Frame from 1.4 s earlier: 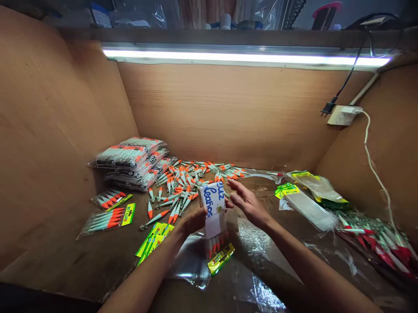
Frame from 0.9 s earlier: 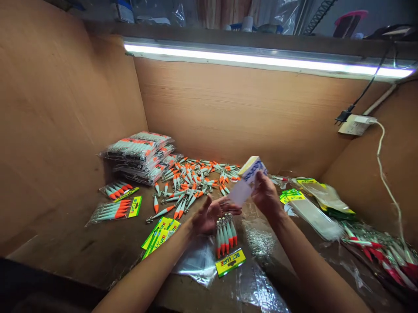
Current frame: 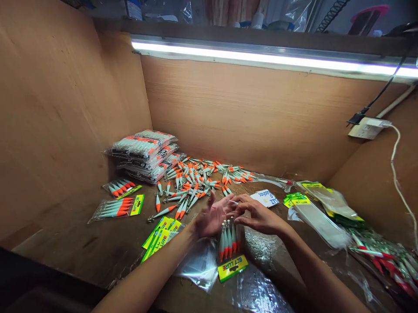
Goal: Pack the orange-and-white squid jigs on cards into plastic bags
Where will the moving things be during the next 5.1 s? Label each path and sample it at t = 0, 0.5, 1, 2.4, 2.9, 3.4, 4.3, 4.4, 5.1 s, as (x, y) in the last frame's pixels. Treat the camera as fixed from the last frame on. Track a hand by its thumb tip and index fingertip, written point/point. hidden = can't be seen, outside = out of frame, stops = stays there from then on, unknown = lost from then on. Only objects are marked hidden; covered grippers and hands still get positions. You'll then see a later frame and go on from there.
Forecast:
yellow-header plastic bag of squid jigs: (229, 245) (231, 224) (230, 225) (229, 227) (230, 225) (235, 222) (235, 234) (234, 234) (244, 240)
left hand: (214, 191)/(237, 197) (241, 221)/(238, 217) (241, 220)/(237, 214) (240, 221)/(234, 221) (239, 215)/(235, 216) (237, 212)/(239, 212) (234, 206)/(234, 209) (234, 206)/(236, 206) (236, 208)/(239, 210)
right hand: (236, 220)/(236, 219) (244, 201)/(243, 201) (243, 205)/(239, 205) (245, 207)/(239, 207) (245, 205)/(240, 206) (249, 199)/(247, 193) (241, 202)/(236, 194) (236, 205)/(230, 200) (280, 186)/(273, 188)

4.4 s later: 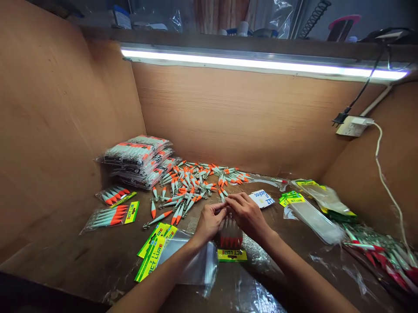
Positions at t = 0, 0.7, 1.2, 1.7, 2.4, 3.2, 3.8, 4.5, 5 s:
yellow-header plastic bag of squid jigs: (231, 237) (241, 243) (243, 248) (240, 256) (242, 265) (242, 267) (243, 262) (248, 224) (105, 209)
left hand: (230, 209)/(232, 208) (232, 210)/(235, 212) (235, 212)/(238, 212) (238, 221)/(236, 228) (242, 251)/(245, 223) (231, 275)/(242, 245) (241, 244)/(240, 229) (233, 219)/(226, 203) (113, 203)/(81, 196)
right hand: (232, 208)/(226, 202) (274, 186)/(268, 189) (265, 215)/(258, 207) (246, 226)/(245, 230) (248, 233)/(245, 232) (266, 258)/(252, 249) (251, 245)/(249, 234) (250, 213)/(246, 222) (226, 203)/(225, 200)

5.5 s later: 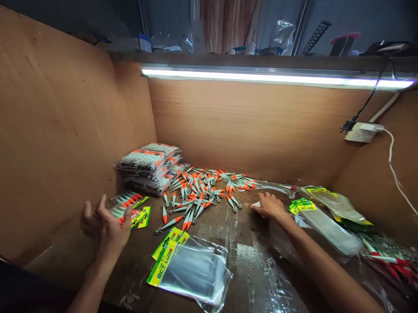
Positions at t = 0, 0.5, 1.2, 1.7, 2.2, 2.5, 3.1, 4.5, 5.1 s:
folded white card with blue lettering: (261, 205) (236, 214) (216, 203) (217, 203) (214, 206) (216, 201) (217, 201) (212, 207) (218, 207)
orange-and-white squid jig: hidden hidden (242, 192) (233, 198) (222, 206) (214, 211) (213, 211) hidden (216, 218)
orange-and-white squid jig: hidden hidden hidden hidden hidden (231, 200) (229, 198) (215, 213) (216, 213)
left hand: (139, 204)/(113, 194) (232, 231)/(227, 198) (206, 217)/(209, 192) (209, 217)/(209, 192) (205, 219)/(214, 193) (203, 215)/(209, 190) (205, 213)/(209, 190) (203, 219)/(212, 193) (206, 220)/(212, 194)
right hand: (254, 206)/(258, 198) (247, 200)/(242, 198) (242, 188)/(240, 185) (241, 198)/(238, 196) (218, 213)/(219, 214) (233, 187)/(233, 189) (234, 198)/(228, 193) (217, 211)/(217, 210) (231, 184)/(227, 184)

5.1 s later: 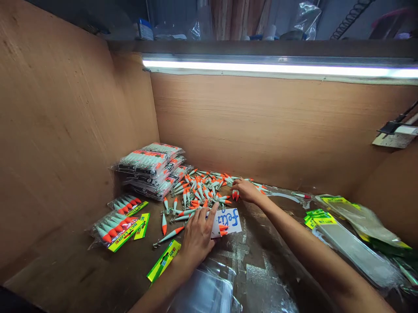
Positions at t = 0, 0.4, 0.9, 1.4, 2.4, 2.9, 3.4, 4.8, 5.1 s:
folded white card with blue lettering: (225, 222) (226, 224) (227, 224) (228, 224) (236, 234) (235, 232) (234, 231) (243, 241) (245, 241)
orange-and-white squid jig: (223, 233) (223, 235) (225, 234) (225, 236) (233, 245) (233, 243) (232, 241) (241, 253) (243, 253)
orange-and-white squid jig: (223, 228) (223, 229) (224, 229) (226, 230) (234, 240) (233, 237) (232, 236) (241, 247) (243, 247)
orange-and-white squid jig: (235, 193) (239, 190) (261, 211) (260, 217) (233, 234) (232, 231) (231, 231) (240, 240) (242, 240)
orange-and-white squid jig: hidden hidden (250, 216) (250, 216) (249, 213) (256, 204) (254, 204) (239, 235) (241, 234)
orange-and-white squid jig: hidden hidden (270, 235) (342, 262) (342, 262) (342, 262) (342, 262) (342, 262) (337, 258)
left hand: (211, 234)/(218, 204) (209, 237)/(219, 206) (214, 235)/(220, 205) (220, 238)/(222, 207) (224, 248)/(231, 213) (225, 251)/(229, 212) (226, 251)/(228, 211) (235, 264)/(237, 221) (237, 261)/(239, 221)
right hand: (238, 191)/(233, 190) (241, 186)/(240, 187) (266, 200)/(267, 205) (263, 206)/(264, 210) (250, 217)/(245, 215) (256, 210)/(256, 201) (263, 201)/(258, 206) (288, 220)/(291, 222) (312, 251)/(307, 239)

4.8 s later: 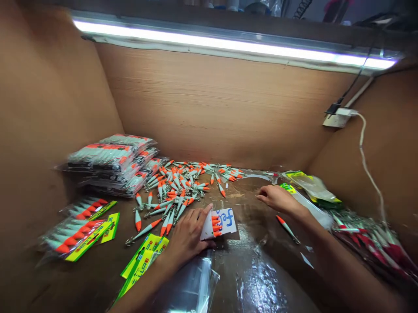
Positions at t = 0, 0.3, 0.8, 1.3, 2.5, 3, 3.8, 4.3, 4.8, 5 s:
folded white card with blue lettering: (219, 223) (221, 223) (218, 223) (213, 225) (219, 230) (215, 217) (249, 221) (258, 224) (260, 227) (259, 236)
clear plastic bag with yellow header: hidden hidden hidden hidden hidden hidden (179, 284) (191, 246) (205, 230) (205, 239)
orange-and-white squid jig: (286, 228) (286, 221) (248, 214) (207, 219) hidden hidden hidden hidden hidden hidden
left hand: (212, 245)/(213, 206) (214, 241)/(214, 206) (213, 244)/(212, 205) (212, 243)/(212, 204) (214, 244)/(218, 219) (213, 231)/(212, 209) (190, 269)/(194, 245) (195, 213)/(197, 216) (215, 206)/(219, 201) (224, 211)/(226, 215)
right hand: (258, 198)/(261, 199) (276, 220)/(274, 211) (250, 207)/(246, 202) (215, 215)/(213, 213) (221, 218)/(220, 217) (227, 205)/(231, 198) (250, 229)/(244, 219) (263, 232)/(255, 217) (267, 235)/(255, 220) (266, 241)/(252, 225)

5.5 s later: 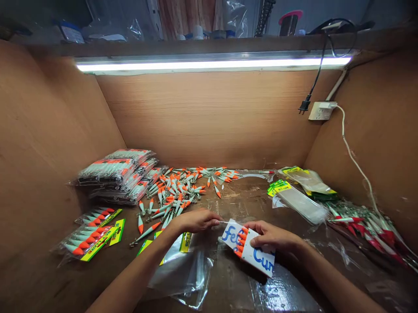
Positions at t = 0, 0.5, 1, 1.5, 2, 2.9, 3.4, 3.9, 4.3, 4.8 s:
folded white card with blue lettering: (249, 247) (247, 255) (247, 266) (239, 258) (233, 254) (239, 241) (243, 235) (207, 181) (207, 183) (210, 211)
clear plastic bag with yellow header: (199, 237) (197, 237) (198, 243) (200, 258) (196, 262) (203, 239) (205, 230) (211, 214) (212, 215) (213, 248)
left hand: (221, 224)/(225, 225) (230, 267)/(222, 244) (223, 266)/(226, 267) (234, 276)/(241, 276) (233, 272)/(240, 271) (241, 263)/(237, 230) (247, 256)/(243, 221) (226, 200)/(219, 186) (214, 194)/(216, 184) (201, 209)/(221, 199)
right hand: (255, 246)/(240, 236) (251, 251)/(236, 243) (248, 262)/(232, 251) (243, 252)/(234, 225) (251, 273)/(235, 230) (247, 259)/(237, 224) (244, 249)/(239, 214) (251, 225)/(260, 197) (250, 221)/(257, 197) (228, 202)/(229, 179)

